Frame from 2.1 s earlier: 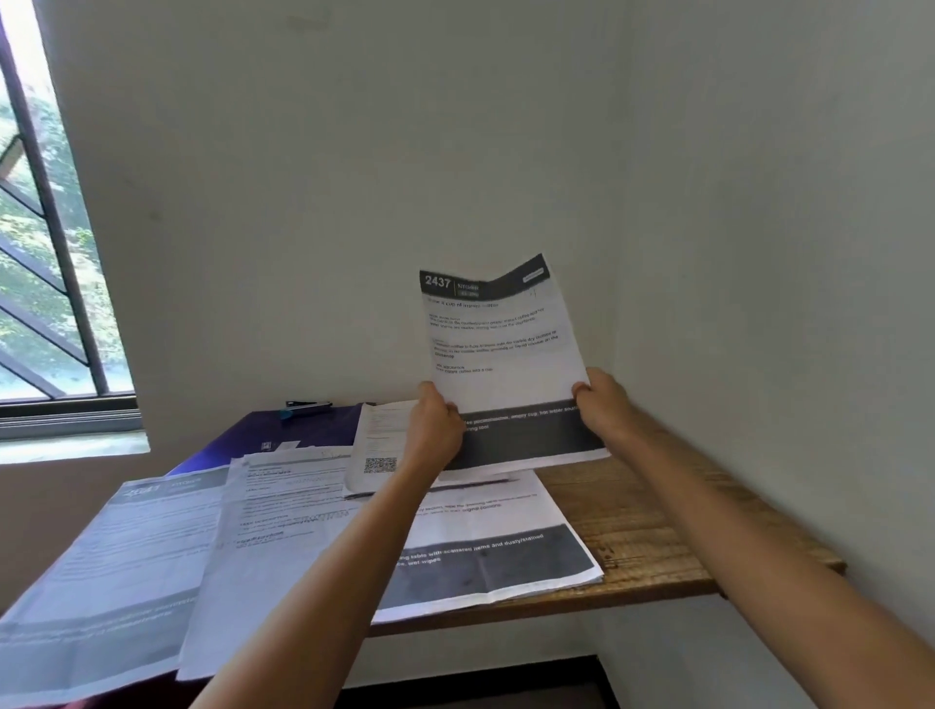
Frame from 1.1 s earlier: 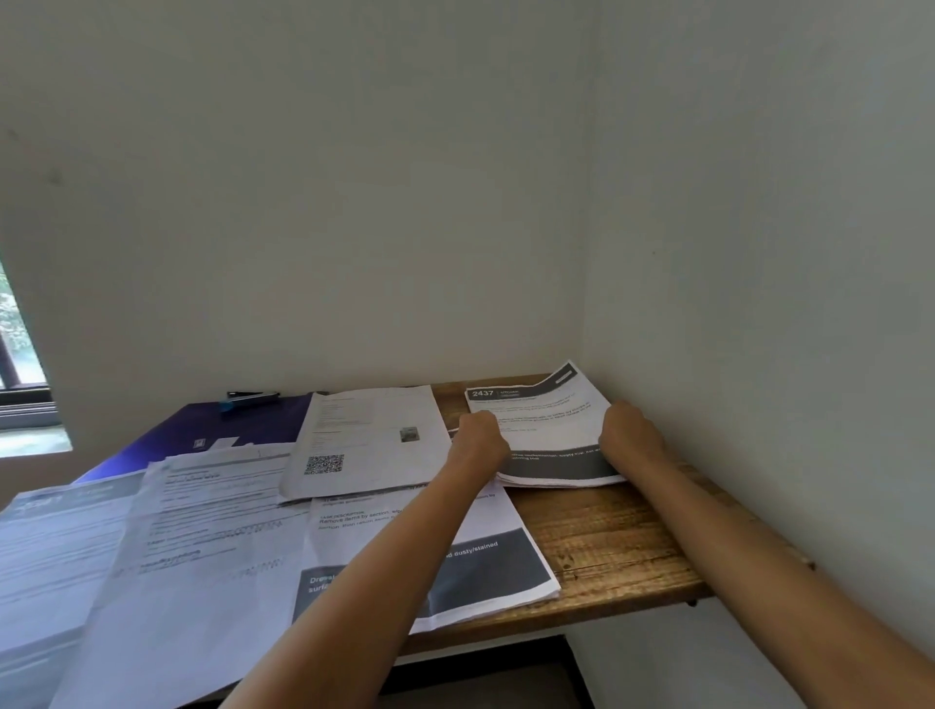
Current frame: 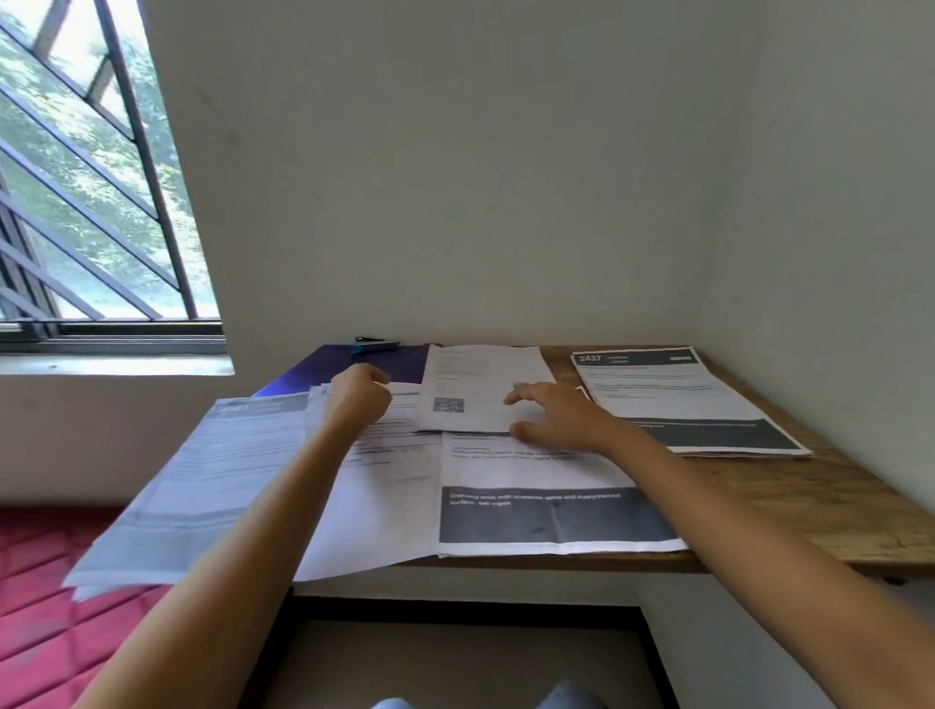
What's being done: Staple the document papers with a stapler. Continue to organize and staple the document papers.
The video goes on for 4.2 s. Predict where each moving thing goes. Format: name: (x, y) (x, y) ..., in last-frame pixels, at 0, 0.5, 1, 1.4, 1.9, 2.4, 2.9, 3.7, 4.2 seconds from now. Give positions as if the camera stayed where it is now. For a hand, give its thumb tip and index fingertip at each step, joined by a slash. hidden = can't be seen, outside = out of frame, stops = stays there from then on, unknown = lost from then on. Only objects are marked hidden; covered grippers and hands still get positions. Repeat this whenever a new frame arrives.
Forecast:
document headed 2641: (205, 482) (205, 482) (259, 481) (258, 481) (233, 426) (205, 308) (325, 267) (403, 324) (406, 321)
left hand: (369, 391)/(384, 379) (294, 413)/(300, 393) (199, 446)/(185, 445) (195, 459)/(184, 456) (125, 407)/(148, 386) (58, 269)/(66, 254) (208, 247)/(220, 218) (310, 327)/(309, 315) (331, 322)/(291, 316)
right hand: (511, 424)/(505, 397) (485, 421)/(480, 401) (335, 448)/(278, 444) (312, 460)/(291, 471) (320, 461)/(291, 455) (298, 323)/(321, 335) (397, 268)/(412, 265) (460, 352)/(447, 336) (463, 356)/(448, 343)

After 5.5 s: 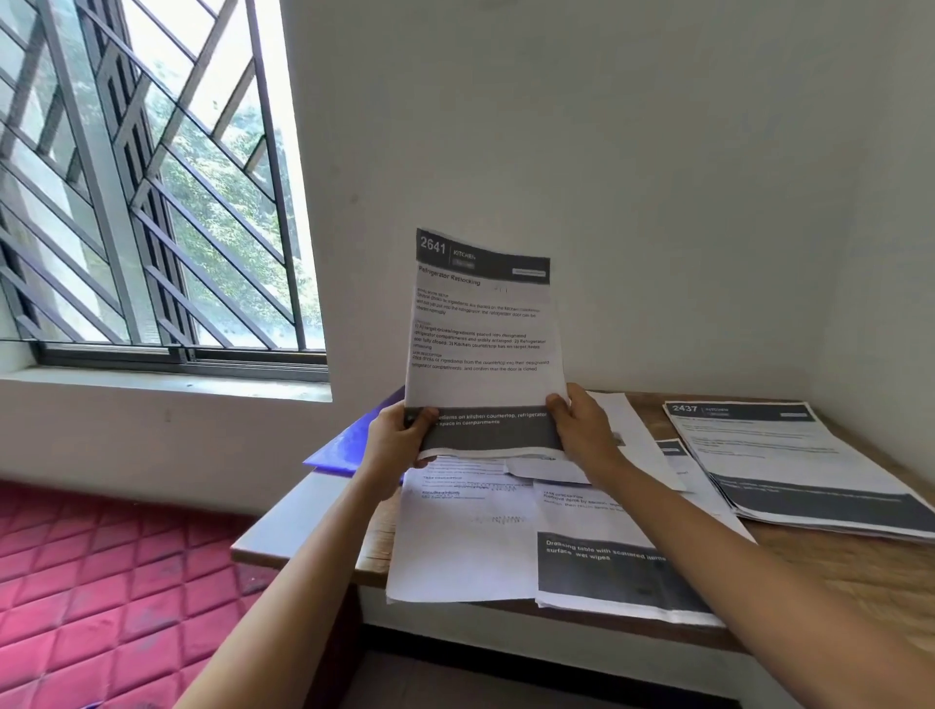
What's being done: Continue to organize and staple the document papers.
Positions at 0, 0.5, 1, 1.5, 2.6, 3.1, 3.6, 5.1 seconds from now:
document headed 2641: (484, 348) (480, 353) (493, 342) (483, 366) (514, 328) (502, 361) stops
left hand: (430, 407)/(436, 413) (417, 392)/(419, 424) (379, 362)/(431, 408) (428, 368)/(437, 368) (441, 327)/(453, 326) (439, 364)/(440, 361) (415, 326)/(425, 333) (415, 231)/(424, 212)
right hand: (555, 392)/(547, 396) (555, 385)/(544, 386) (570, 381)/(557, 379) (560, 388)/(546, 384) (590, 321)/(573, 309) (580, 361)/(562, 357) (578, 340)/(562, 337) (598, 255)/(576, 254)

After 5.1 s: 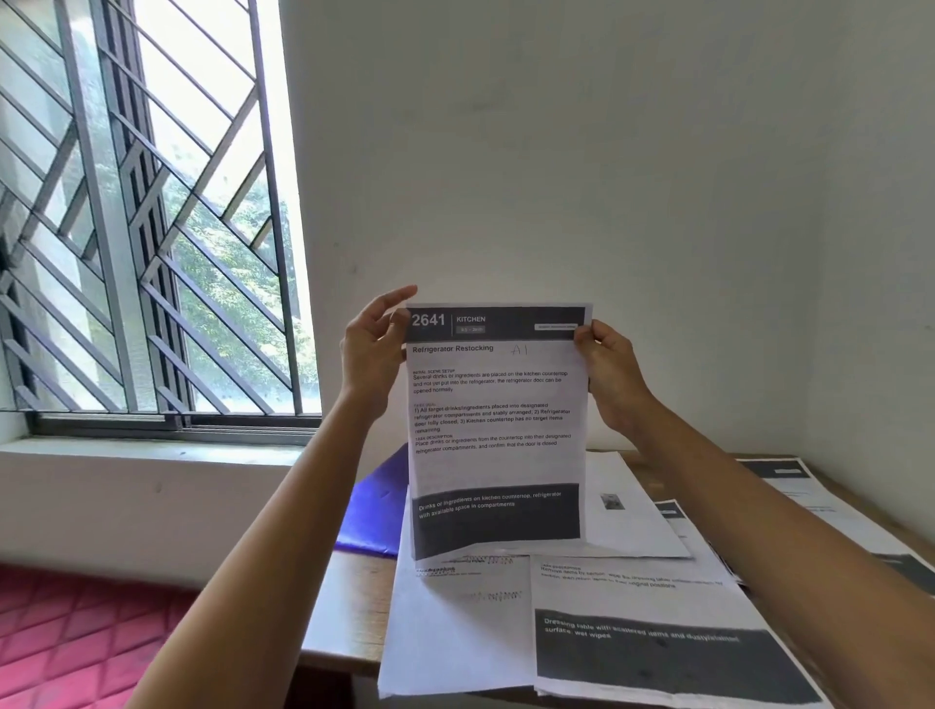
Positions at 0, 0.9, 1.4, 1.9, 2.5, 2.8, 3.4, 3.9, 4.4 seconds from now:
document headed 2641: (497, 427) (496, 429) (490, 432) (520, 456) (523, 551) (519, 554) (501, 565) (499, 562) (486, 560)
left hand: (408, 309)/(416, 292) (405, 312)/(413, 304) (401, 312)/(407, 303) (406, 338)/(406, 333) (421, 455)/(425, 449) (418, 458)/(425, 451) (404, 476)/(408, 469) stops
right hand: (580, 326)/(559, 325) (578, 326)/(556, 326) (568, 328)/(551, 323) (568, 340)/(554, 337) (569, 459)/(559, 455) (496, 439)/(484, 432) (518, 461)/(515, 464) (490, 445)/(488, 438) (457, 455)/(465, 451)

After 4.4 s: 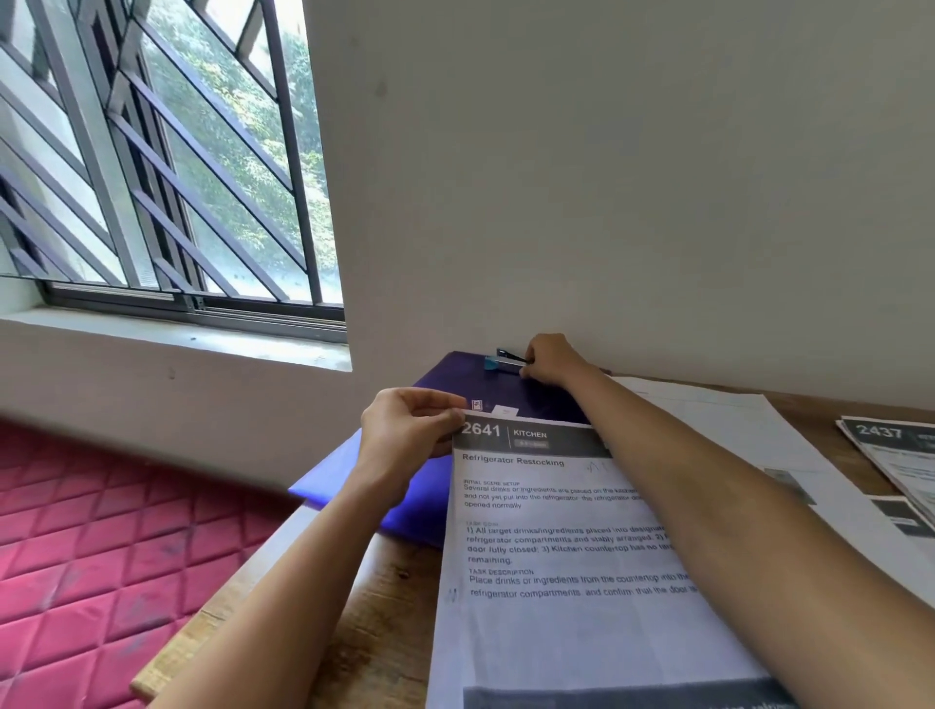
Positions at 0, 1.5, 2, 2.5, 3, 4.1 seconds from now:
document headed 2641: (577, 556) (596, 572) stops
small blue stapler: (507, 363) (492, 358) (489, 364) stops
left hand: (459, 416)/(463, 408) (464, 398)/(464, 390) (464, 396)/(464, 388) (463, 393)/(462, 384) (467, 386)/(458, 380) (486, 422)/(477, 407)
right hand: (521, 376)/(532, 371) (497, 325)/(484, 346) (484, 332)/(475, 354) (481, 338)/(472, 360) (477, 343)/(470, 362) (493, 333)/(480, 350)

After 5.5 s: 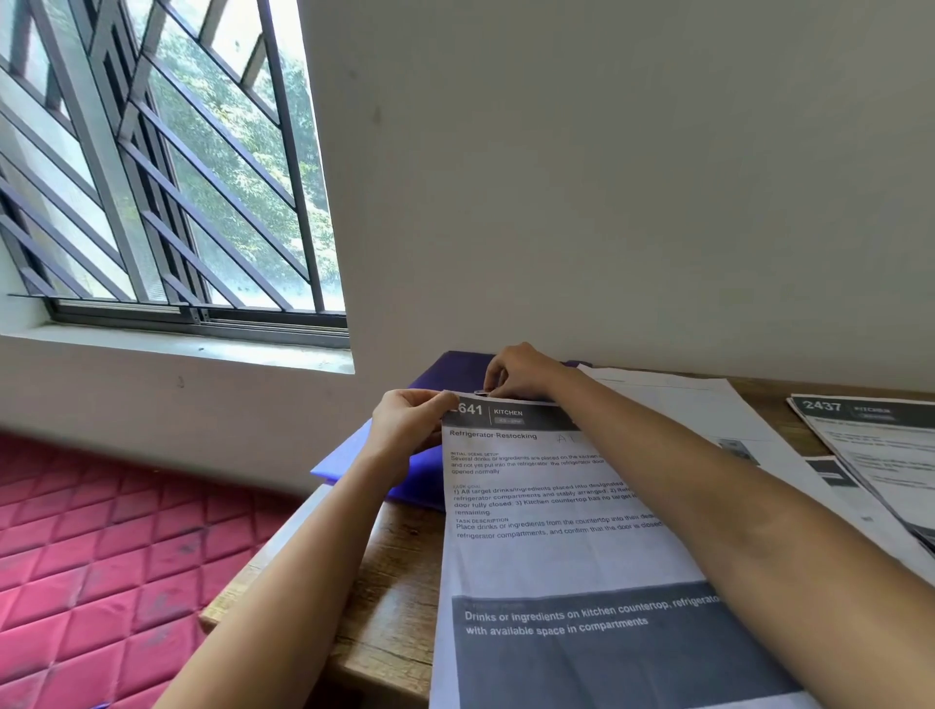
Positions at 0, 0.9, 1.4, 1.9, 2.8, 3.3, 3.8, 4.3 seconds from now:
document headed 2641: (562, 526) (572, 521) (570, 516) (556, 523) (395, 613) (381, 608) (397, 591) (395, 585)
left hand: (454, 399)/(460, 402) (447, 403)/(452, 402) (437, 389)/(448, 391) (433, 354)/(434, 355) (310, 431)/(316, 424) (310, 425)/(327, 435) (321, 430)/(335, 437) (309, 443)/(331, 451)
right hand: (487, 395)/(487, 390) (498, 374)/(498, 379) (515, 386)/(513, 387) (534, 348)/(536, 354) (502, 454)/(509, 434) (490, 464)/(498, 449) (494, 457)/(499, 436) (485, 453)/(493, 430)

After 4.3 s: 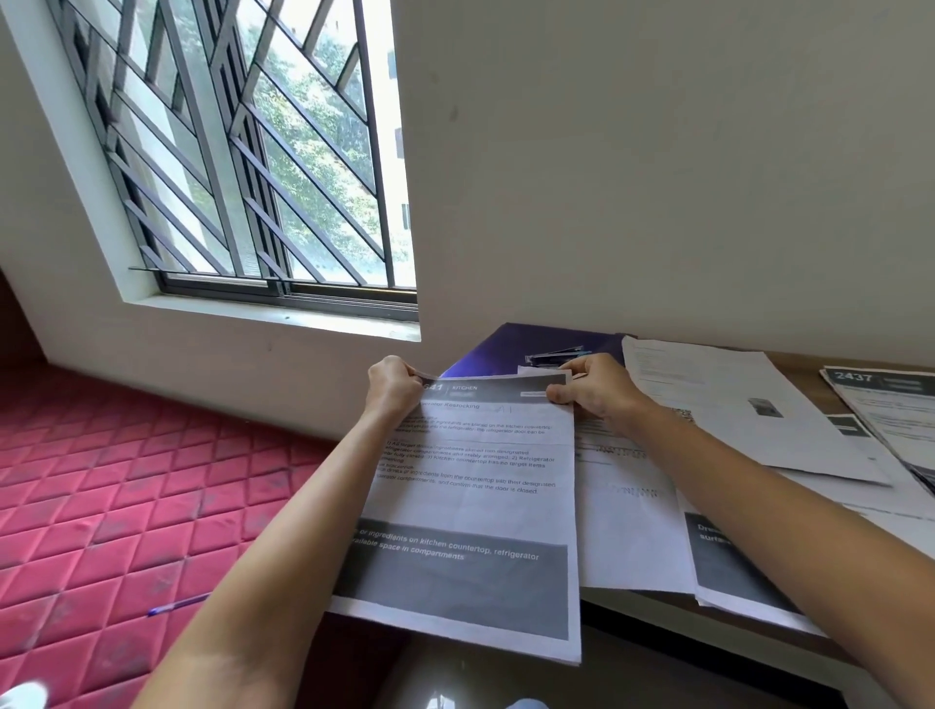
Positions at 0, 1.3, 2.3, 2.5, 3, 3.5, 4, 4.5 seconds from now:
document headed 2641: (470, 493) (468, 481) (462, 490) (464, 490) (461, 491) (453, 483) (469, 496) (468, 505)
white text document with handwriting: (621, 485) (621, 485) (621, 485) (645, 467) (661, 450) (753, 401) (746, 309) (701, 304)
left hand: (404, 382)/(419, 391) (418, 379)/(414, 381) (548, 388)/(546, 387) (548, 386)/(544, 379) (530, 363)/(532, 358) (512, 357)/(523, 365) (516, 340)/(528, 361) (538, 187)/(576, 234)
right hand: (545, 395)/(551, 379) (628, 375)/(626, 369) (592, 384)/(584, 384) (593, 381)/(587, 376) (606, 347)/(601, 345) (638, 268)/(647, 264) (653, 193)/(665, 193) (656, 163)/(659, 158)

